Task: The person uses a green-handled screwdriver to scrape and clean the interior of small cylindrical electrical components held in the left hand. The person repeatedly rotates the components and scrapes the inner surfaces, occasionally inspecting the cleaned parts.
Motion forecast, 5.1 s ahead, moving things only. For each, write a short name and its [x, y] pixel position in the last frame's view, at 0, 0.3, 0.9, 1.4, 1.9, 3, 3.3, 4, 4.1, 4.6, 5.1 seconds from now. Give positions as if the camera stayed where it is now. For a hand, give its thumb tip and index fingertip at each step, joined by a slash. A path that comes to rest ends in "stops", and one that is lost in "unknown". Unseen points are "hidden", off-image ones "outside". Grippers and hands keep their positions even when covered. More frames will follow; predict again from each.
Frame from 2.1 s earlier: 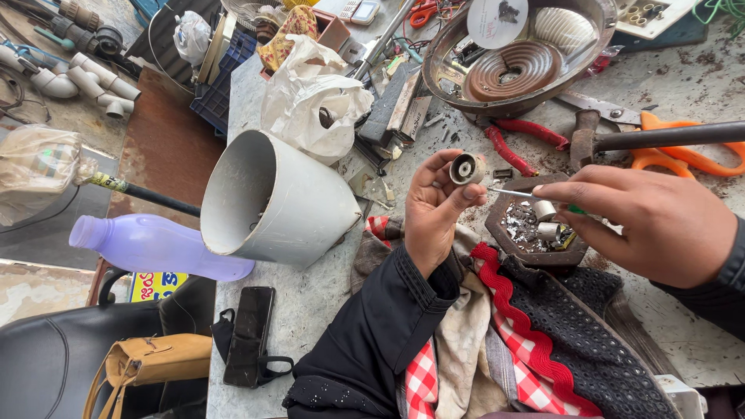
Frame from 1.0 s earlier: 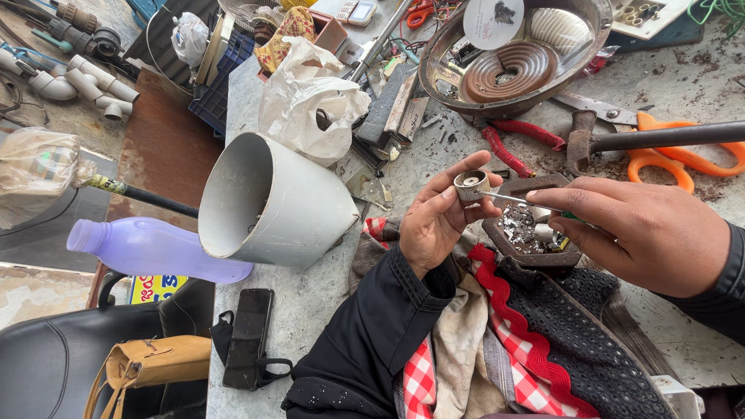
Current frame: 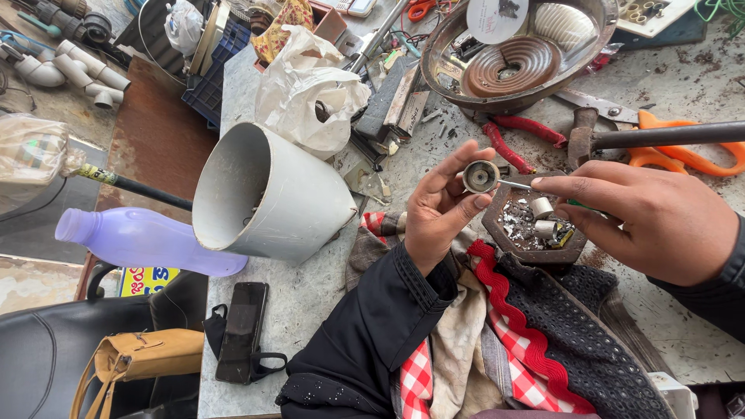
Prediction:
green-handled screwdriver: [566, 198] [573, 195] [574, 195] [575, 194] stops
left hand: [484, 203]/[471, 148] [489, 205]/[481, 161] [491, 205]/[483, 161] [495, 208]/[490, 167] [496, 206]/[489, 162] [494, 209]/[489, 168] [490, 201]/[481, 162] [489, 204]/[480, 158] [486, 203]/[477, 156] [489, 205]/[480, 159] [491, 207]/[484, 163]
right hand: [566, 223]/[532, 178] [563, 217]/[546, 186] [567, 221]/[541, 186] [577, 218]/[538, 186] [573, 221]/[560, 183] [578, 214]/[546, 185] [581, 212]/[563, 178] [592, 182]/[573, 188] [594, 181]/[571, 187] [591, 184]/[569, 191] [586, 198]/[569, 190]

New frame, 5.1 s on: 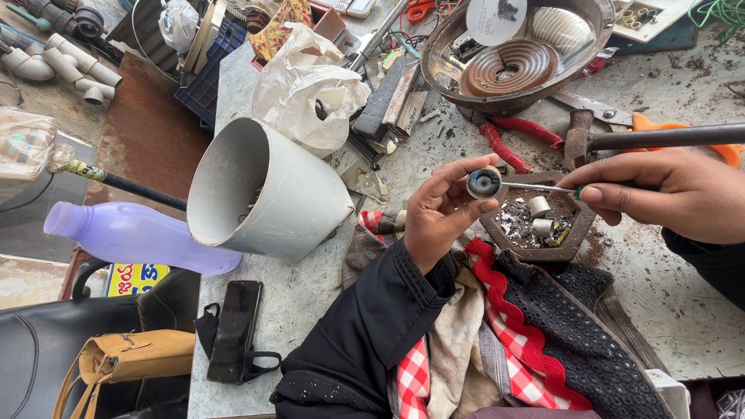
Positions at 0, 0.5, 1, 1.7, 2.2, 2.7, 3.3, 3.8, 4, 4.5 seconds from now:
green-handled screwdriver: [574, 191] [578, 195] [584, 196] [574, 194] [575, 190] [569, 183] [564, 177] [562, 177] [566, 178] [568, 181]
small cylindrical metal component: [484, 183] [490, 194] [496, 207] [488, 199] [486, 189] [481, 183] [478, 180] [473, 183] [478, 191] [479, 193]
left hand: [491, 206]/[484, 162] [499, 217]/[494, 173] [505, 229]/[498, 186] [500, 224]/[493, 186] [492, 212]/[493, 171] [484, 200]/[492, 169] [480, 200]/[485, 165] [480, 205]/[479, 165] [486, 215]/[482, 168] [489, 217]/[485, 171]
right hand: [582, 199]/[565, 191] [589, 200]/[573, 193] [594, 215]/[576, 199] [580, 216]/[547, 187] [574, 213]/[605, 198] [573, 201]/[579, 176] [578, 192]/[576, 169] [584, 190]/[574, 163] [589, 192]/[577, 164] [588, 197]/[579, 168]

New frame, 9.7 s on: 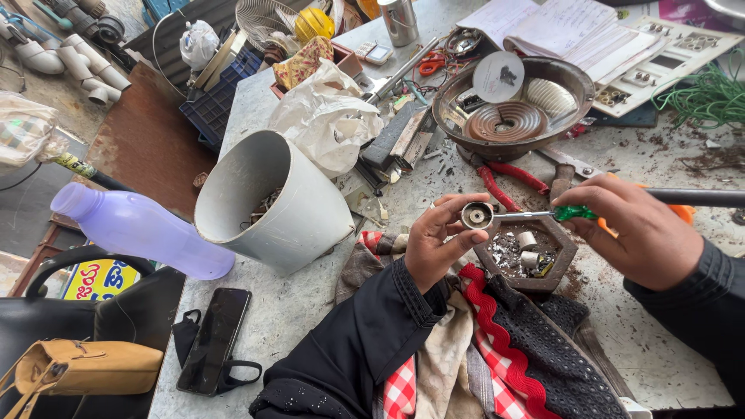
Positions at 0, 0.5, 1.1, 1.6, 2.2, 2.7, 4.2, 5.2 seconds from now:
green-handled screwdriver: [552, 213] [556, 204] [561, 206] [571, 202] [572, 211] [578, 198] [564, 206] [566, 207]
small cylindrical metal component: [477, 215] [475, 209] [482, 212] [490, 214] [493, 229] [491, 222] stops
left hand: [483, 238]/[483, 197] [482, 230]/[484, 192] [491, 234]/[488, 193] [504, 231]/[498, 196] [502, 249]/[498, 211] [498, 251]/[497, 204] [497, 239]/[493, 203] [499, 241]/[497, 201]
right hand: [568, 227]/[561, 203] [575, 216]/[563, 192] [579, 215]/[563, 195] [584, 210]/[573, 188] [576, 209]/[566, 195] [587, 205]/[578, 182] [576, 220]/[567, 196] [583, 216]/[561, 200]

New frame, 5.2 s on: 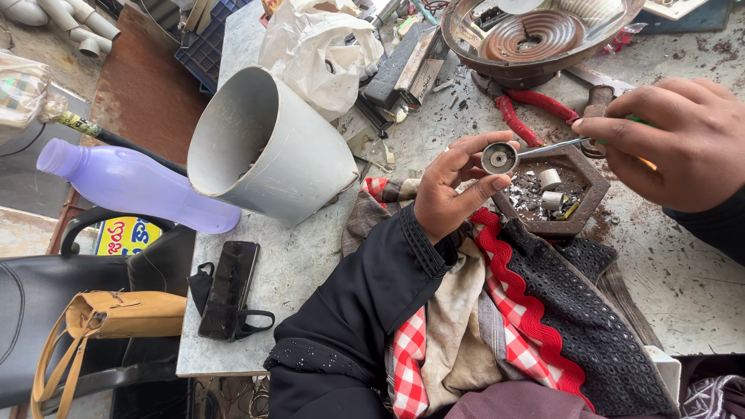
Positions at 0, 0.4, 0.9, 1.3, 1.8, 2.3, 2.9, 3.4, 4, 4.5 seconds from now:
green-handled screwdriver: [590, 137] [598, 128] [607, 119] [607, 121] [586, 151] [578, 164] [577, 174] [574, 169] stops
small cylindrical metal component: [499, 158] [496, 149] [521, 168] [502, 154] [499, 155] [491, 156] [494, 161] [481, 150] [489, 154] [492, 156]
left hand: [505, 180]/[505, 135] [504, 171]/[501, 126] [508, 182]/[550, 160] [508, 176]/[505, 131] [507, 176]/[501, 137] [508, 174]/[496, 138] [509, 176]/[502, 146] [495, 167]/[479, 134] [504, 174]/[487, 136] [508, 175]/[498, 138]
right hand: [611, 147]/[585, 129] [624, 138]/[599, 118] [628, 132]/[607, 110] [625, 133]/[607, 112] [603, 168]/[582, 147] [601, 192]/[559, 155] [599, 204]/[561, 164] [591, 190]/[563, 161] [595, 196]/[553, 156] [599, 202]/[552, 159]

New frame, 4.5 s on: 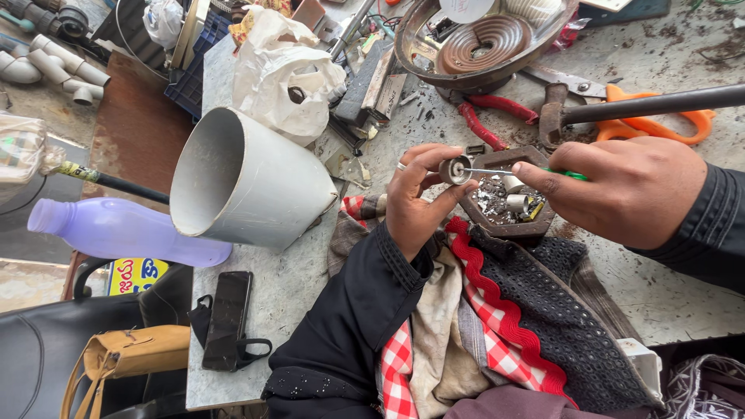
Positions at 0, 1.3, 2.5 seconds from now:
left hand: [474, 187]/[458, 152] [463, 183]/[446, 150] [447, 176]/[445, 133]
right hand: [569, 204]/[515, 166] [564, 179]/[539, 153] [564, 179]/[529, 152]

